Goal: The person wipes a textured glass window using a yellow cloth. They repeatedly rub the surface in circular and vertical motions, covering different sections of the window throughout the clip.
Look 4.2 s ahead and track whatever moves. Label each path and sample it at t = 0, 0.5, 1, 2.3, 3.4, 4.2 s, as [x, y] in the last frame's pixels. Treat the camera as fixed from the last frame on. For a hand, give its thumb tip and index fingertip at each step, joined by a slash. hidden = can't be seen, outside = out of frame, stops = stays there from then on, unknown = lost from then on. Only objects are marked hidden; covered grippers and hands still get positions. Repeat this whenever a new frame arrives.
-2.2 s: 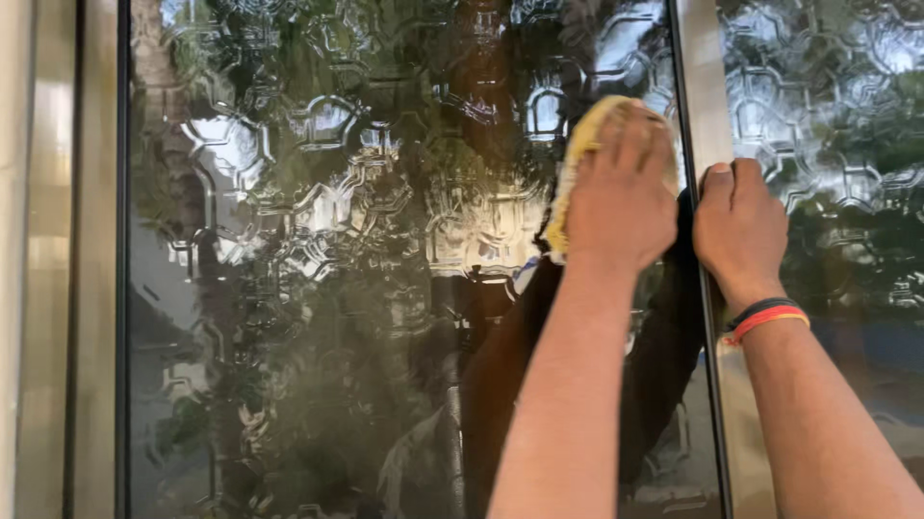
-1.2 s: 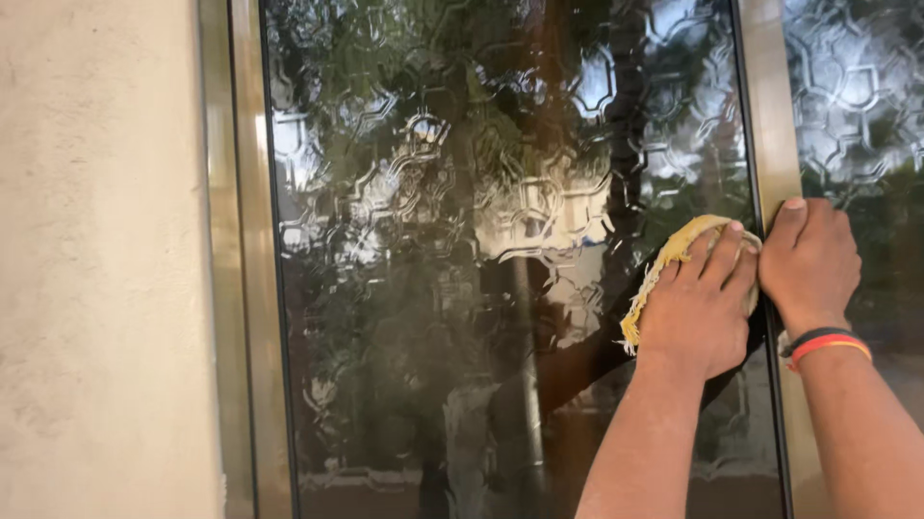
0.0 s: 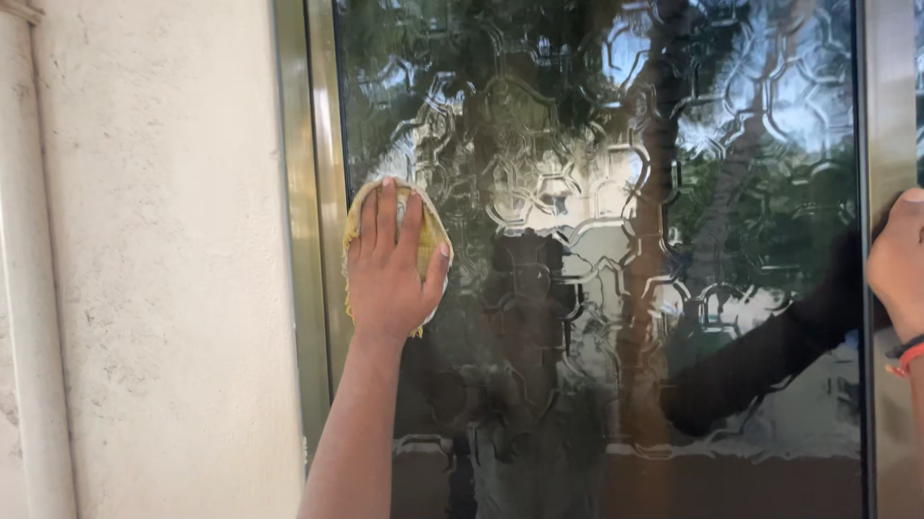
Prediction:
yellow cloth: [396, 254] [410, 323] [436, 455] [472, 237] [609, 227] [642, 161]
left hand: [443, 247]/[414, 194] [459, 313]/[425, 262] [481, 453]/[453, 404] [516, 221]/[480, 172] [663, 237]/[661, 171] [698, 156]/[677, 96]

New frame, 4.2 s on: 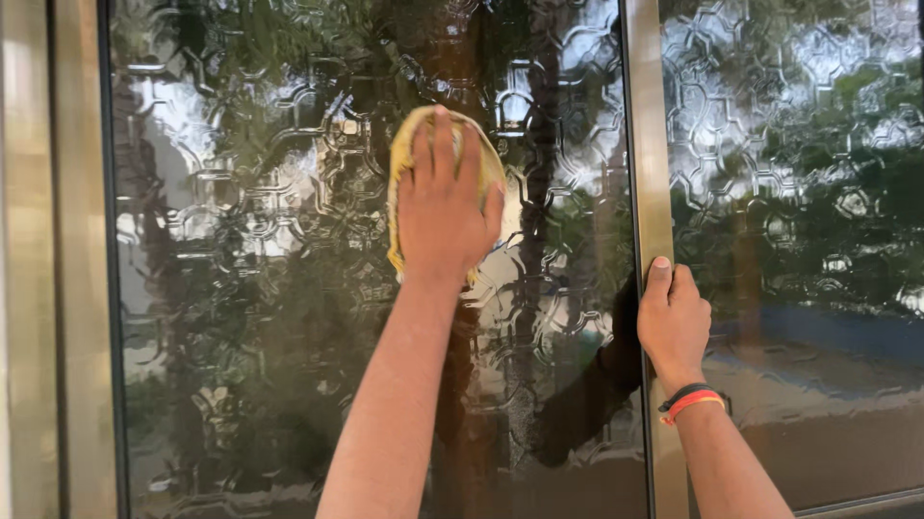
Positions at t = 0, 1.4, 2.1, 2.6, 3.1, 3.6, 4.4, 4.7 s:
yellow cloth: [442, 190] [590, 271] [587, 175] [597, 237] [601, 423] [386, 401] [147, 290] [155, 246]
left hand: [493, 187]/[467, 126] [633, 294]/[641, 229] [628, 175]/[626, 111] [642, 242]/[640, 181] [647, 449]/[648, 385] [445, 420]/[434, 355] [221, 276]/[161, 204] [222, 233]/[166, 163]
right hand: [661, 262]/[659, 288] [683, 273]/[678, 289] [666, 269]/[661, 291] [673, 276]/[669, 294] [673, 289]/[666, 305] [665, 294]/[662, 315] [667, 274]/[672, 282] [678, 201]/[674, 216]

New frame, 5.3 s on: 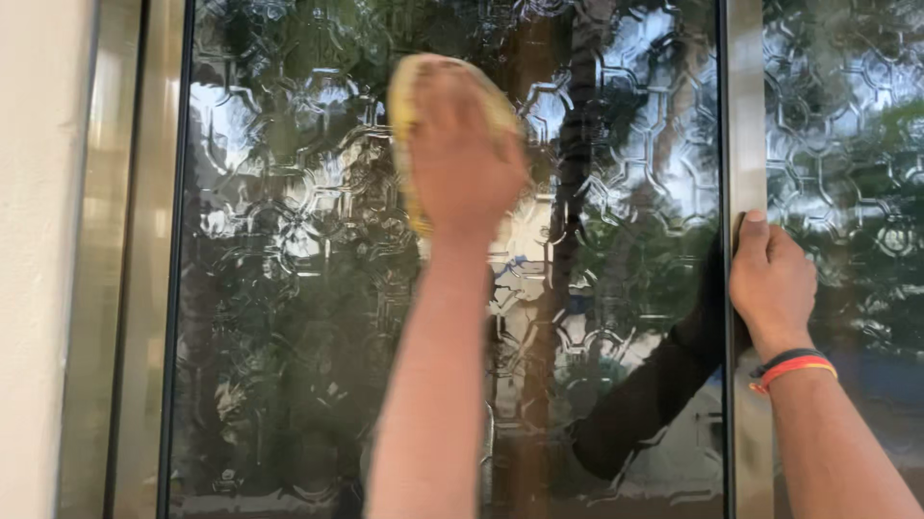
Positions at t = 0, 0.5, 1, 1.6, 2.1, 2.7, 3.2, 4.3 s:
yellow cloth: [453, 141] [686, 285] [313, 250] [275, 229] [479, 117] [470, 157] [345, 286] [394, 167]
left hand: [500, 131]/[456, 78] [731, 299]/[738, 235] [365, 234]/[318, 181] [327, 204]/[273, 155] [522, 106]/[494, 60] [512, 158]/[509, 115] [390, 262]/[356, 216] [450, 158]/[421, 102]
right hand: [755, 215]/[747, 242] [768, 244]/[764, 255] [759, 265]/[753, 282] [754, 259]/[744, 279] [756, 258]/[740, 280] [762, 268]/[750, 291] [755, 260]/[742, 280] [751, 270]/[749, 288]

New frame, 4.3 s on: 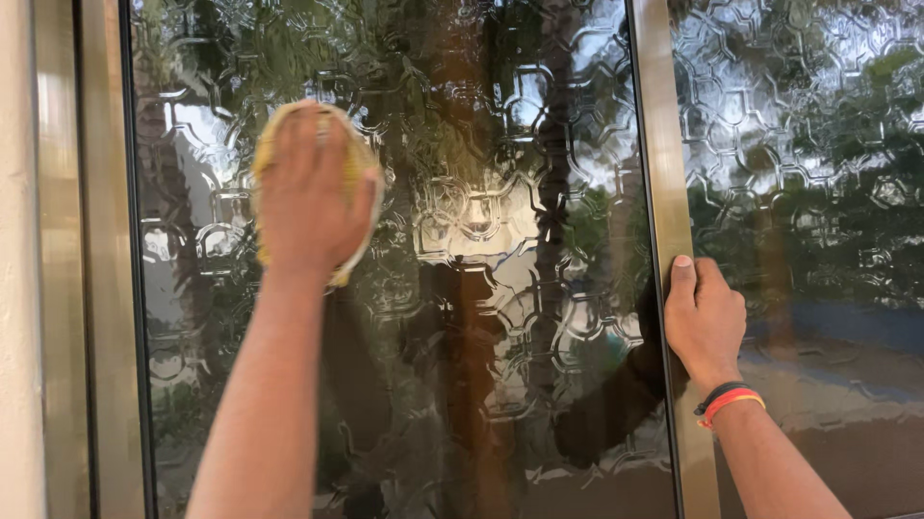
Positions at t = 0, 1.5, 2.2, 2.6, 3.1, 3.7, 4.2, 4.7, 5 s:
yellow cloth: [316, 187] [215, 438] outside outside [263, 299] [503, 348] [515, 346] [518, 353] [524, 351]
left hand: [373, 173]/[337, 119] [264, 402]/[212, 360] outside outside/[412, 498] [313, 268]/[256, 228] [556, 349]/[515, 283] [499, 301]/[500, 263] [316, 319]/[305, 280] [229, 347]/[196, 297]
right hand: [683, 259]/[685, 275] [650, 279]/[680, 302] [652, 301]/[677, 315] [659, 334]/[682, 340] [665, 351]/[694, 360] [656, 367]/[696, 349] [495, 332]/[508, 271] [483, 354]/[480, 325] [481, 352]/[478, 332]

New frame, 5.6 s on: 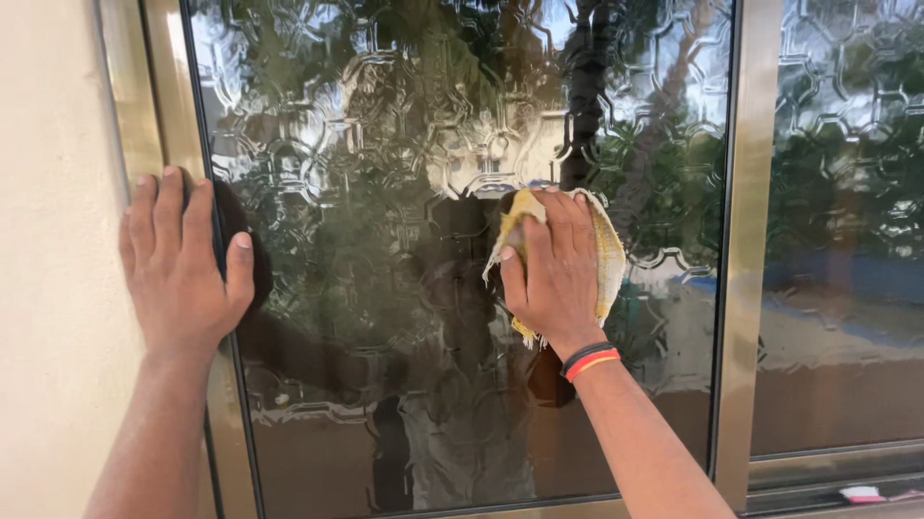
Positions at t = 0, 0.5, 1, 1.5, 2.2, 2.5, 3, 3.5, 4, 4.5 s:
yellow cloth: [556, 261] [563, 262] [560, 252] [579, 249] [606, 195] [601, 197] [539, 220] [558, 384] [525, 165] [349, 466]
left hand: [242, 236]/[202, 191] [238, 239]/[201, 194] [239, 239]/[201, 195] [235, 243]/[199, 195] [236, 236]/[206, 187] [235, 237]/[204, 194] [229, 238]/[196, 194] [195, 240]/[182, 197] [193, 239]/[177, 198] [182, 248]/[172, 200]
right hand: [510, 249]/[521, 221] [528, 251]/[521, 220] [510, 241]/[513, 212] [523, 267]/[535, 214] [608, 174]/[589, 147] [579, 185]/[583, 144] [504, 224]/[524, 172] [545, 398]/[541, 355] [492, 161]/[518, 118] [342, 480]/[328, 439]

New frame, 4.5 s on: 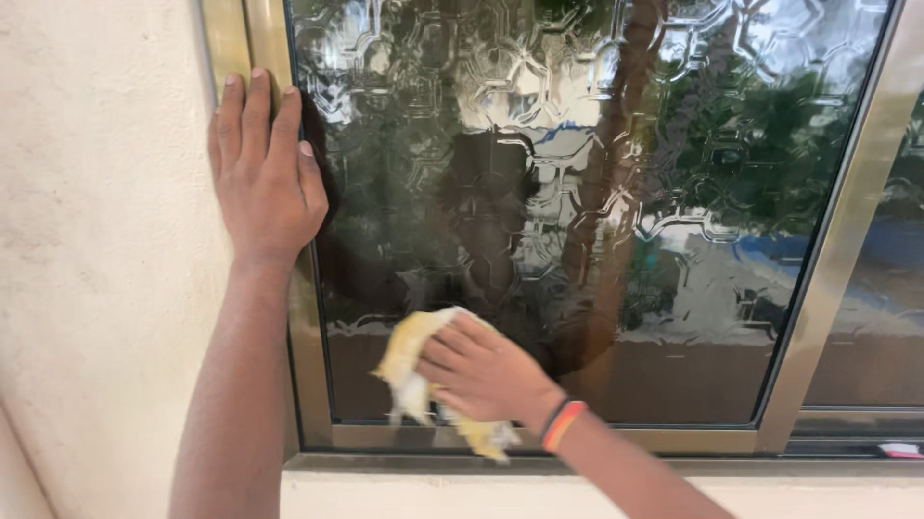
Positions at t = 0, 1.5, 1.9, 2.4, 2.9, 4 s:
yellow cloth: [445, 379] hidden [345, 101] [321, 119] [336, 149] [666, 129]
left hand: [299, 147]/[292, 92] [264, 165]/[268, 113] [327, 443]/[343, 396] unknown

